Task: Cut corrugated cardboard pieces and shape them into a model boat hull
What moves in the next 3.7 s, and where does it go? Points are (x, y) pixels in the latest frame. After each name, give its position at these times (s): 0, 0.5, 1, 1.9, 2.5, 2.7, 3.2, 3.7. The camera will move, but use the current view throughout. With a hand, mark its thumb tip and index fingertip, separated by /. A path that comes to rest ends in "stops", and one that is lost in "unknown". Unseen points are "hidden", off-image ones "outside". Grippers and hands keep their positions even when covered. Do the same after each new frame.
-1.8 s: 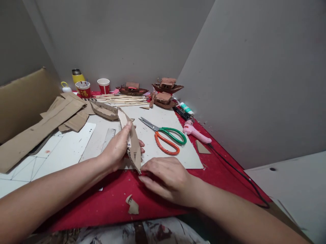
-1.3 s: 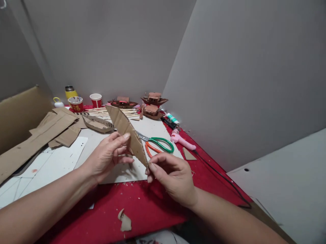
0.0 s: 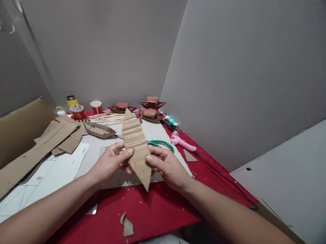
leaf-shaped corrugated cardboard piece: (136, 146) (147, 142) (146, 143) (118, 153) (117, 155) (117, 157) stops
left hand: (138, 150)/(140, 148) (139, 175)/(148, 169) (139, 176)/(152, 174) (118, 138)/(124, 139) (117, 141)/(123, 145) (116, 141)/(122, 146) (116, 143)/(122, 148) (116, 143)/(123, 149)
right hand: (146, 156)/(141, 157) (149, 147)/(149, 150) (148, 149)/(148, 150) (136, 191)/(130, 187) (131, 194)/(124, 192) stops

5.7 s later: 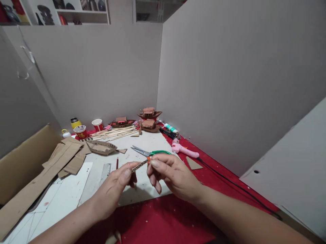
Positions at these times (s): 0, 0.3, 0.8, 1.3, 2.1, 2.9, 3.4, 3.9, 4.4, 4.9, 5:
leaf-shaped corrugated cardboard piece: (140, 165) (142, 166) (141, 168) (118, 194) (109, 198) (109, 192) (107, 187) (102, 189) (108, 178) (110, 168) (111, 168)
left hand: (133, 165)/(146, 170) (135, 169)/(146, 165) (137, 174)/(142, 161) (122, 163)/(139, 169) (101, 164)/(108, 180) (103, 166)/(112, 170) (104, 163)/(110, 173) (96, 162)/(103, 167) (108, 163)/(105, 175) (101, 157)/(106, 161) (102, 158)/(106, 162)
right hand: (151, 160)/(149, 174) (151, 162)/(149, 174) (151, 161)/(151, 173) (131, 154)/(132, 167) (105, 171)/(109, 185) (98, 172)/(109, 184) (103, 166)/(109, 178) (94, 169)/(106, 182) (100, 166)/(110, 174) (111, 164)/(115, 178) (112, 163)/(115, 175)

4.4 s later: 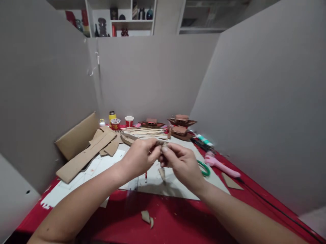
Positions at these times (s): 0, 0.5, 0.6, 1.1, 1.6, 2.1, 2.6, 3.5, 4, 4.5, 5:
leaf-shaped corrugated cardboard piece: (161, 159) (163, 152) (164, 152) (167, 152) (169, 149) (168, 150) (168, 148) (168, 145) (167, 145) (169, 145) (159, 139)
thin brown paper liner: hidden hidden hidden hidden hidden hidden hidden (179, 151) (176, 153) (178, 154) (171, 153)
left hand: (160, 148)/(157, 157) (156, 142)/(160, 146) (156, 143)/(159, 147) (161, 146)/(161, 153) (161, 143)/(159, 151) (161, 144)/(159, 151) (161, 143)/(161, 147) (169, 145)/(166, 151) (166, 144)/(163, 152) (173, 148)/(170, 154) (155, 138)/(154, 142)
right hand: (160, 147)/(162, 157) (167, 149)/(166, 161) (168, 148)/(166, 159) (167, 147)/(168, 156) (172, 147)/(167, 156) (171, 147)/(168, 158) (167, 141)/(168, 153) (178, 147)/(172, 157) (174, 147)/(168, 159) (177, 147)/(173, 160) (174, 154)/(171, 167)

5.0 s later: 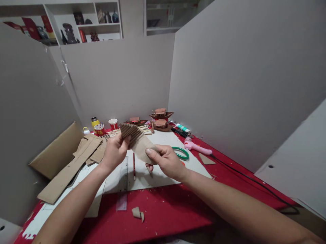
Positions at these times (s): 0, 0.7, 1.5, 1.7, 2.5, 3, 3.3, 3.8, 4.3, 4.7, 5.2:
leaf-shaped corrugated cardboard piece: (133, 138) (137, 141) (138, 141) (138, 143) (134, 137) (135, 139) (130, 132) (133, 140) (122, 132) (104, 125) (55, 122)
thin brown paper liner: (145, 149) (147, 153) (151, 157) (150, 158) (149, 160) (151, 162) (151, 160) (154, 163) (150, 163) (156, 180) outside
left hand: (131, 139)/(132, 142) (143, 144)/(139, 154) (147, 149)/(143, 154) (145, 146)/(142, 155) (141, 144)/(137, 151) (147, 148)/(142, 155) (142, 144)/(139, 150) (149, 150)/(145, 153) (134, 140)/(131, 145) (119, 132)/(118, 132) (88, 136)/(86, 133)
right hand: (145, 150)/(148, 162) (142, 146)/(143, 153) (143, 149)/(145, 155) (143, 149)/(145, 155) (143, 149)/(146, 159) (147, 152)/(147, 158) (149, 157)/(147, 163) (146, 154)/(149, 160) (152, 163)/(153, 170) (158, 169)/(152, 169) (135, 190)/(130, 187)

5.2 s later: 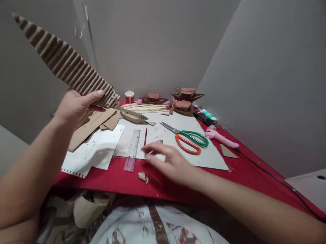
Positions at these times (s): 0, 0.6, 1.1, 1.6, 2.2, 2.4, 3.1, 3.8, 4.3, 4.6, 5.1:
leaf-shaped corrugated cardboard piece: (70, 66) (89, 92) (138, 125) (158, 128) (158, 123) (157, 123) (141, 115) (136, 104) (147, 93) (149, 96) (149, 98)
scissors with green and orange handles: (182, 135) (182, 135) (182, 135) (182, 135) (182, 135) (182, 135) (182, 133) (182, 129) (177, 132) (176, 134) (176, 135)
small curled brown paper scrap: (143, 177) (114, 222) hidden hidden hidden hidden hidden hidden hidden hidden hidden
left hand: (104, 93)/(102, 89) (117, 114)/(116, 112) (149, 143)/(147, 141) (161, 138)/(156, 140) (165, 136)/(162, 138) (164, 136)/(161, 138) (147, 119)/(145, 120) (144, 108)/(143, 107) (156, 97)/(154, 97) (157, 101)/(155, 101) (157, 102)/(156, 102)
right hand: (145, 155)/(139, 153) outside/(111, 205) (152, 136)/(151, 141) (159, 141)/(162, 144) (161, 132)/(163, 141) (161, 132)/(160, 140) (194, 141)/(190, 141) (178, 133)/(180, 138) (176, 130)/(173, 137) (173, 134)/(176, 138) (173, 136)/(175, 142)

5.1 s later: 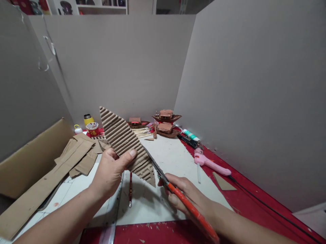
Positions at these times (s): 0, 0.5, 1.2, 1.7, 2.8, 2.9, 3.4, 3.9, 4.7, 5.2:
leaf-shaped corrugated cardboard piece: (126, 144) (127, 145) (130, 154) (130, 156) (136, 169) (138, 174) (148, 186) (152, 194) (137, 220) (144, 166)
scissors with green and orange handles: (167, 184) (167, 185) (167, 186) (167, 187) (168, 189) (168, 187) (174, 194) (170, 188) (185, 161) (207, 150)
left hand: (137, 150)/(135, 146) (138, 151)/(137, 149) (139, 152)/(139, 149) (141, 154)/(141, 151) (137, 152)/(137, 152) (138, 153)/(137, 153) (146, 161)/(143, 162) (150, 167)/(147, 169) (156, 206)/(155, 205) (143, 163)/(146, 165)
right hand: (164, 195)/(168, 197) (165, 195)/(170, 200) (161, 196)/(169, 201) (162, 198)/(173, 204) (163, 199)/(171, 205) (162, 199)/(171, 205) (167, 205)/(172, 208) (162, 203)/(163, 203) (176, 171)/(173, 171) (183, 159)/(189, 156)

